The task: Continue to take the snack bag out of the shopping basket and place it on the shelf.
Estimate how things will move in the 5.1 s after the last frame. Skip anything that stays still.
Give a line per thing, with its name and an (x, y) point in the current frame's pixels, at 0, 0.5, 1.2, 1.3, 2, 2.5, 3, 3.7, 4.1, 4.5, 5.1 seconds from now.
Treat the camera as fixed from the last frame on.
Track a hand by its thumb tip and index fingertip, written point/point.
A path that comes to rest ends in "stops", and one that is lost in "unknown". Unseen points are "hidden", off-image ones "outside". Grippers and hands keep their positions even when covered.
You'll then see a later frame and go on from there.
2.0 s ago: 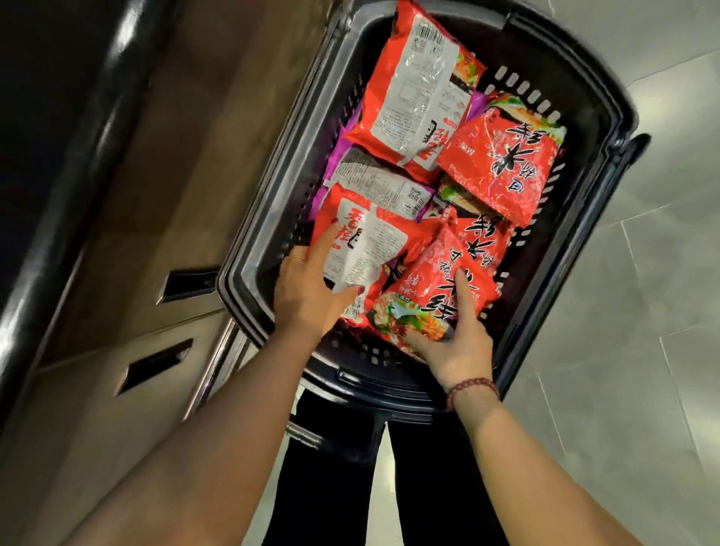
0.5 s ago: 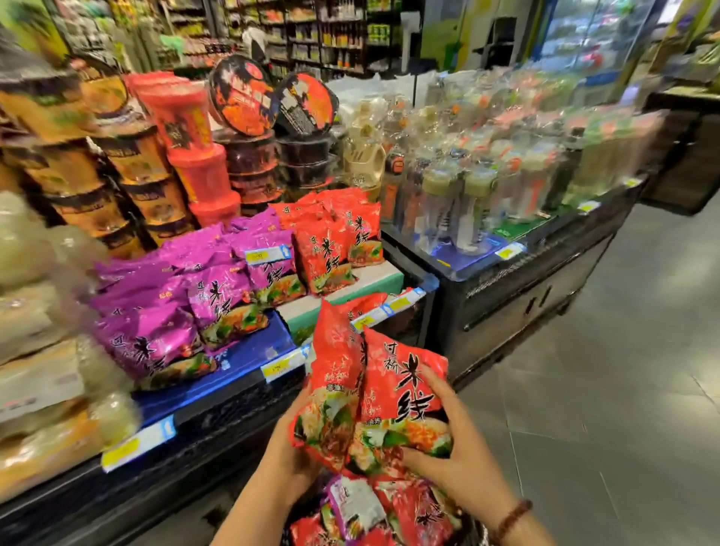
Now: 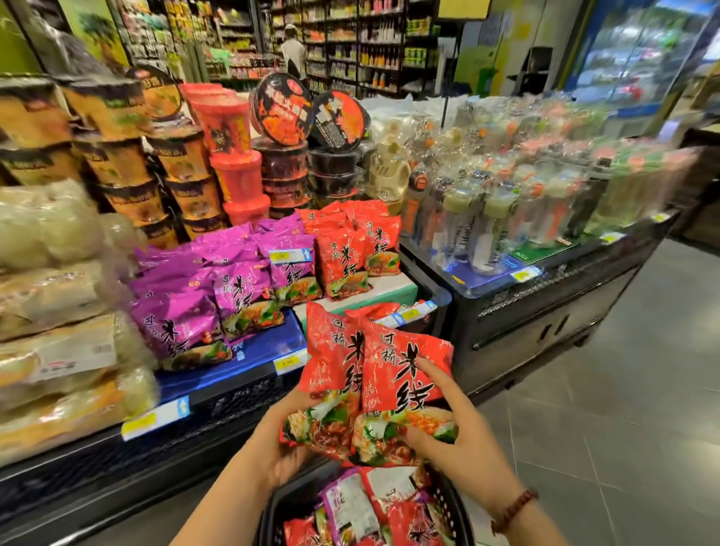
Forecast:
red rice noodle bag: (326, 383) (390, 382) (378, 336) (376, 331) (350, 295) (358, 298) (373, 272) (360, 277) (358, 279) stops
red rice noodle bag: (403, 394) (465, 372) (468, 306) (461, 300) (399, 237) (385, 249) stops
left hand: (335, 397)/(340, 386) (421, 402)/(390, 374) (384, 348)/(354, 330) (383, 338)/(349, 328) (353, 305)/(333, 293) (361, 308)/(341, 298) (374, 288)/(355, 275) (338, 328)/(321, 348) stops
right hand: (398, 424)/(415, 358) (480, 386)/(471, 339) (477, 321)/(474, 284) (472, 316)/(466, 279) (403, 250)/(397, 223) (385, 274)/(380, 239) (389, 274)/(381, 237) (371, 282)/(371, 250) (354, 305)/(347, 275) (344, 310)/(337, 279) (344, 307)/(338, 279)

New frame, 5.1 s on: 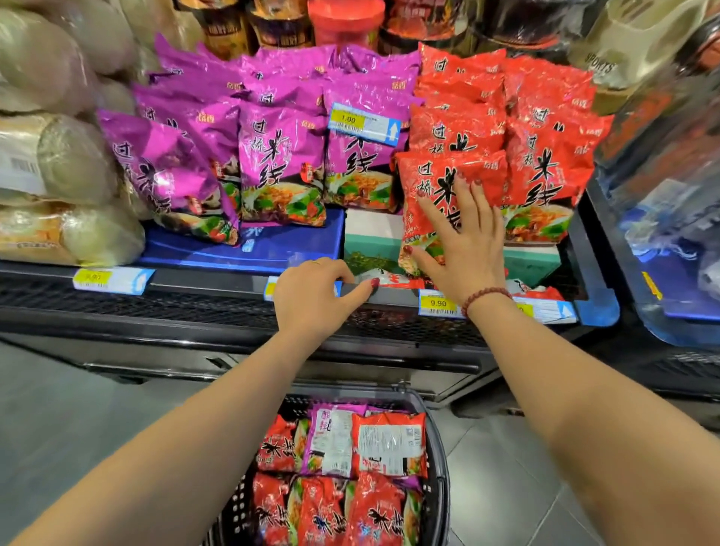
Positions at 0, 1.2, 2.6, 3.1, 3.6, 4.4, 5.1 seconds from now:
red rice noodle bag: (380, 512) (370, 507) (314, 482) (298, 482) (292, 484) outside outside
red rice noodle bag: (389, 446) (389, 446) (388, 458) (347, 451) (343, 465) (412, 519) (689, 310)
left hand: (374, 276)/(350, 284) (330, 514)/(324, 488) (325, 500)/(300, 480) (310, 494)/(292, 482) (305, 500)/(289, 482) outside/(261, 473) (491, 466)/(347, 350)
right hand: (414, 245)/(426, 195) (370, 504)/(381, 466) (386, 463)/(402, 433) (352, 458)/(355, 439) (348, 489)/(348, 435) outside/(432, 467) (652, 353)/outside

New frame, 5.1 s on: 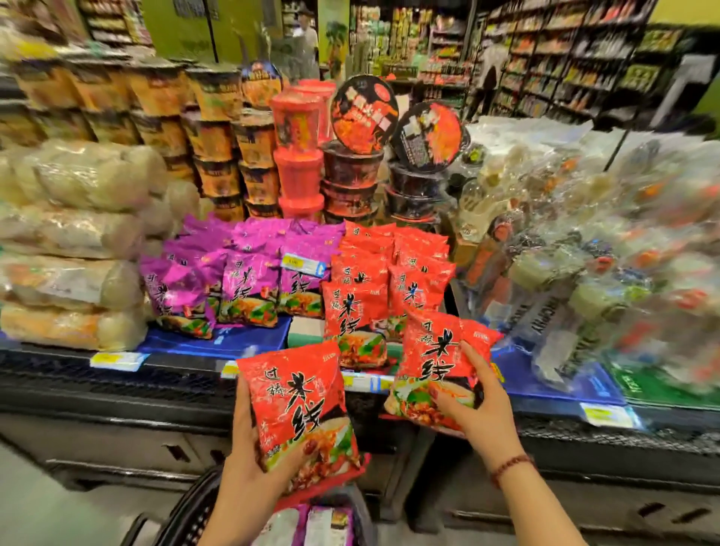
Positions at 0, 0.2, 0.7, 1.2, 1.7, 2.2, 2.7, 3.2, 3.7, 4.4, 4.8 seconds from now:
red rice noodle bag: (304, 419) (324, 406) (317, 411) (312, 388) (347, 370) (428, 331) (414, 324) (415, 324) (415, 335) (422, 337) (422, 337)
red rice noodle bag: (439, 369) (438, 337) (421, 315) (418, 308) (416, 293) stops
left hand: (313, 446)/(241, 375) (331, 436)/(272, 368) (323, 433)/(263, 374) (327, 407)/(257, 358) (355, 392)/(306, 338) (407, 369)/(395, 309) (407, 364)/(386, 307) (405, 365)/(405, 306) (402, 373)/(407, 316) (271, 444)/(269, 415) outside/(184, 534)
right hand: (430, 397)/(454, 346) (430, 355)/(444, 311) (410, 346)/(413, 298) (390, 344)/(399, 295) (371, 367)/(379, 318) (432, 352)/(444, 332) (414, 338)/(427, 308) (413, 342)/(432, 294) (407, 362)/(422, 315) (321, 454)/(329, 409) outside/(285, 499)

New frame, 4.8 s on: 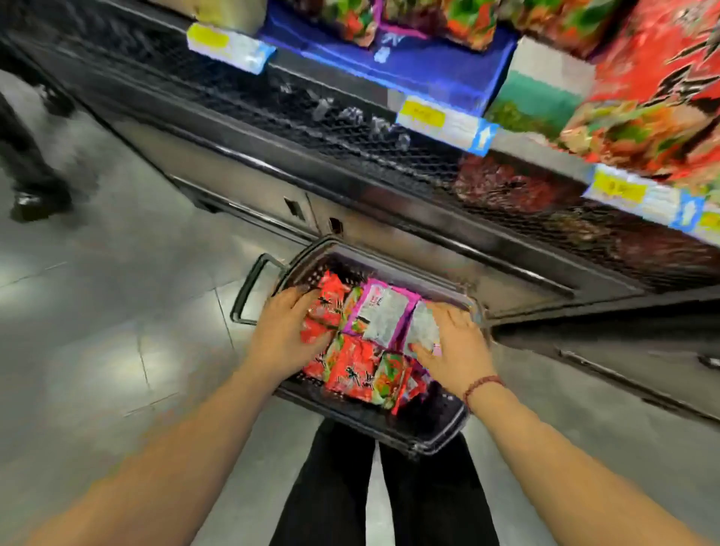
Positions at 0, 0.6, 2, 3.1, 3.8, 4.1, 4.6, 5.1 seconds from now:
red rice noodle bag: (366, 371) (359, 369) (242, 353) (184, 302) (620, 118) outside outside outside
red rice noodle bag: (321, 347) (321, 347) (328, 352) (424, 295) (706, 114) (650, 88) (632, 95) (697, 62)
left hand: (329, 334)/(316, 299) (316, 377)/(305, 353) (257, 375)/(235, 361) (207, 363)/(196, 282) (542, 282)/(447, 131) (649, 202)/(477, 93) (603, 148)/(500, 72) (698, 101)/(573, 12)
right hand: (412, 345)/(427, 304) (365, 377)/(378, 347) (319, 361)/(329, 339) (410, 321)/(429, 295) outside (704, 87)/outside (646, 110)/(693, 15) outside

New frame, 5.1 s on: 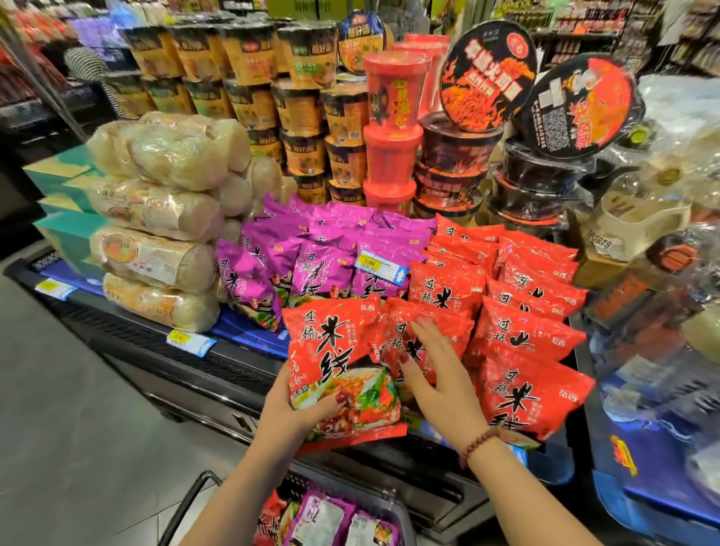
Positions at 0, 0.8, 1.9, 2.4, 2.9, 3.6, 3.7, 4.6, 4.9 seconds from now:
red rice noodle bag: (343, 369) (495, 198) (478, 198) (470, 201) stops
purple rice noodle bag: (318, 521) (318, 521) (318, 521) (318, 521) (318, 521) (314, 526) (314, 526) (295, 527) (303, 532)
left hand: (349, 407)/(322, 356) (435, 356)/(432, 325) (430, 360)/(432, 339) (297, 409)/(304, 370) (207, 541)/(209, 501) outside outside outside/(304, 540) outside
right hand: (400, 353)/(408, 318) (498, 213)/(510, 207) (478, 236)/(498, 218) (359, 394)/(379, 353) (285, 533)/(309, 492) outside/(325, 517) outside/(325, 515) outside/(295, 534) outside/(326, 539)

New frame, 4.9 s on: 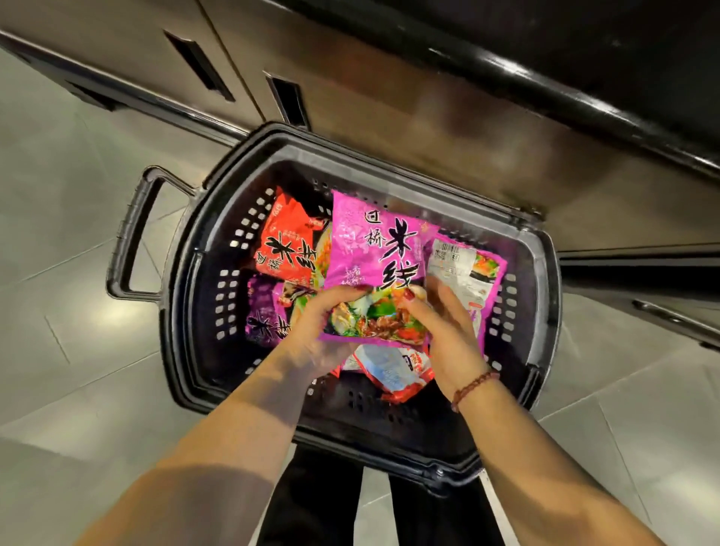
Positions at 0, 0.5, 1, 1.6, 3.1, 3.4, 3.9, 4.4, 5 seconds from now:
purple rice noodle bag: (377, 270) (352, 282) (316, 302) (313, 309) hidden hidden hidden hidden hidden
purple rice noodle bag: (464, 287) (457, 288) (457, 284) (421, 289) hidden hidden hidden hidden hidden
left hand: (377, 305)/(386, 300) (368, 285)/(320, 261) (326, 309)/(302, 293) (321, 320)/(302, 301) unknown
right hand: (395, 300)/(411, 277) (445, 289)/(468, 289) (461, 300)/(493, 299) (425, 298)/(473, 269) unknown

